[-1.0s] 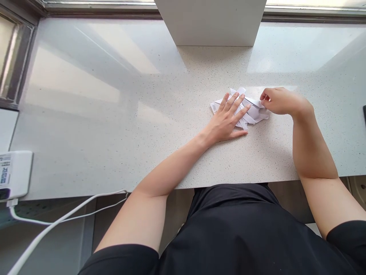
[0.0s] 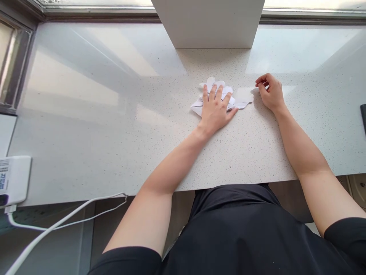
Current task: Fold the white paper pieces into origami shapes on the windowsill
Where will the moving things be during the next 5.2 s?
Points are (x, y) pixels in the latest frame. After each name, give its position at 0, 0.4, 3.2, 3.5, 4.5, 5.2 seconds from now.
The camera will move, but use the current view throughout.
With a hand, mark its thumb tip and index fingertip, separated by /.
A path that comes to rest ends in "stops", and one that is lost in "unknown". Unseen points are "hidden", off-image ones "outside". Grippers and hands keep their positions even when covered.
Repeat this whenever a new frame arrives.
square origami piece: hidden (148, 105) (127, 111) (127, 111) (132, 111) (188, 112)
bunch of folded white papers: (220, 99) (162, 86) (128, 90) (128, 90) (130, 89) (203, 98)
left hand: (237, 108)/(231, 92) (180, 85)/(167, 77) (203, 93)/(202, 91) (202, 93)/(203, 91) (112, 81)/(100, 82) (204, 88)/(196, 83)

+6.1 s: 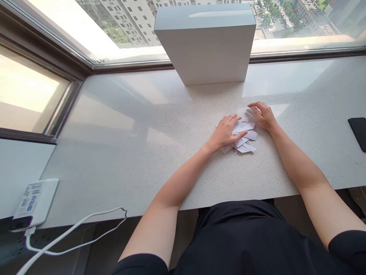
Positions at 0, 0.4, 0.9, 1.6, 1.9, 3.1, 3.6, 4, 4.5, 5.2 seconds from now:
white origami heart: hidden (236, 123) (236, 124) (240, 113) (239, 115) (231, 108) (223, 104) (224, 104) (227, 105) (229, 109)
white origami heart: hidden (245, 136) (245, 136) (245, 136) (245, 136) (245, 136) (244, 135) (247, 131) (246, 121) (237, 109)
left hand: (246, 132)/(242, 119) (232, 117)/(234, 114) (231, 117)/(231, 113) (230, 114)/(227, 110) (230, 113)/(227, 115) (229, 112)/(226, 117) (226, 110)/(222, 113) (226, 110)/(223, 113) (229, 112)/(225, 115) (231, 117)/(230, 117)
right hand: (252, 108)/(245, 108) (238, 123)/(236, 119) (234, 122)/(234, 119) (245, 106)/(251, 107) (244, 109)/(248, 108) (240, 119)/(241, 113) (248, 144)/(246, 129) (251, 139)/(247, 125) (244, 128)/(238, 111) (232, 112)/(237, 101)

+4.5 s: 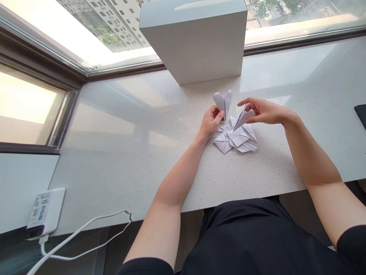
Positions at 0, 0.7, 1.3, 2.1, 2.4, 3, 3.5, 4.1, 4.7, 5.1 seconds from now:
white origami heart: (244, 117) (234, 106) hidden hidden hidden hidden hidden hidden hidden hidden
white origami heart: (250, 131) (250, 131) (249, 131) (250, 120) (241, 111) (233, 106) (233, 106) hidden hidden hidden
right hand: (242, 124)/(236, 107) (229, 109)/(234, 96) (247, 129)/(245, 123) (254, 114)/(252, 112) (242, 105)/(245, 103) (234, 100)/(239, 100) (235, 100)/(238, 101) (230, 102)/(236, 97) (226, 110)/(233, 111) (229, 111)/(230, 112)

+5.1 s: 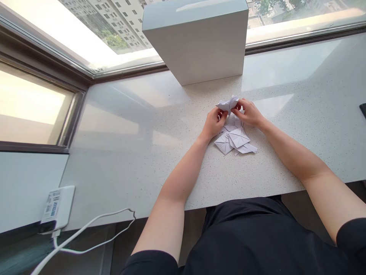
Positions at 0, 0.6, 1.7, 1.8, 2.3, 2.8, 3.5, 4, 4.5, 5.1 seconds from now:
white origami heart: (228, 105) (228, 105) (236, 94) (245, 88) (250, 78) stops
small winged origami piece: hidden hidden hidden hidden hidden hidden (235, 124) (235, 124) (235, 124) (233, 117)
left hand: (228, 110)/(226, 115) (227, 113)/(227, 116) (228, 113)/(230, 111) (229, 113)/(230, 111) (230, 113)/(231, 113) (231, 113)/(231, 114) (230, 113)/(231, 114) (229, 114)/(229, 115) (230, 113)/(230, 116) (235, 116)/(228, 105)
right hand: (230, 110)/(232, 111) (232, 112)/(231, 114) (237, 102)/(238, 103) (244, 97)/(246, 98) (254, 88)/(254, 86) unknown

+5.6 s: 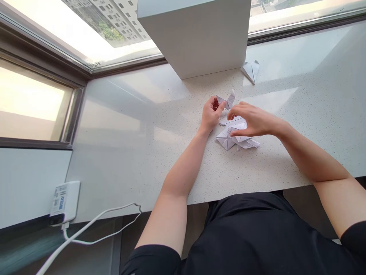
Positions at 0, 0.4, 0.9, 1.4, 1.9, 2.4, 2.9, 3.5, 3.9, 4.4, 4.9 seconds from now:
small winged origami piece: (227, 101) (227, 102) (228, 102) (230, 103) (230, 106) (232, 105) (232, 105) (232, 105) (229, 106) (232, 103) (235, 106)
small winged origami piece: hidden (240, 142) (242, 138) (242, 132) (239, 103) hidden hidden hidden hidden hidden hidden
small winged origami piece: hidden hidden hidden hidden (238, 135) (238, 135) (238, 132) (245, 115) (234, 102) (239, 99) hidden
bunch of folded white papers: (243, 138) (249, 137) (257, 135) (264, 134) stops
left hand: (227, 98)/(221, 106) (229, 98)/(221, 106) (228, 100)/(222, 107) (227, 100)/(222, 108) (229, 104)/(228, 109) (231, 104)/(227, 111) (231, 103)/(224, 111) (231, 104)/(224, 112) (231, 104)/(225, 111) (233, 104)/(230, 109) (233, 107)/(233, 109)
right hand: (227, 134)/(227, 122) (245, 134)/(238, 131) (246, 137)/(240, 128) (244, 132)/(244, 129) (235, 106)/(240, 105) (234, 109)/(239, 101) (241, 136)/(236, 133) (246, 115)/(242, 115) (231, 107)/(239, 106) (236, 105)/(242, 104) (237, 110)/(238, 103)

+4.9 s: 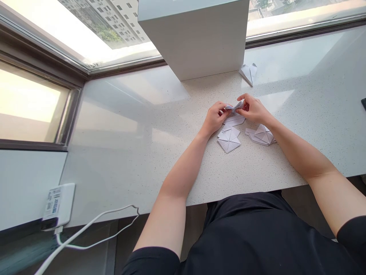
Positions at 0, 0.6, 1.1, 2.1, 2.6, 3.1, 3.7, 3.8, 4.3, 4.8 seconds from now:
small winged origami piece: (234, 108) (234, 108) (233, 109) (252, 94) stops
long folded paper boat: (234, 121) (234, 121) (234, 121) (234, 121) (234, 121) (234, 121) (234, 121) (236, 119) (233, 114) (235, 106)
right hand: (236, 112)/(237, 104) (236, 113)/(234, 110) (238, 112)/(234, 112) (254, 97)/(259, 97) (252, 90)/(256, 84) (254, 92)/(254, 90) (238, 114)/(237, 111) (238, 122)/(235, 117) (240, 114)/(238, 113) (241, 109)/(239, 103)

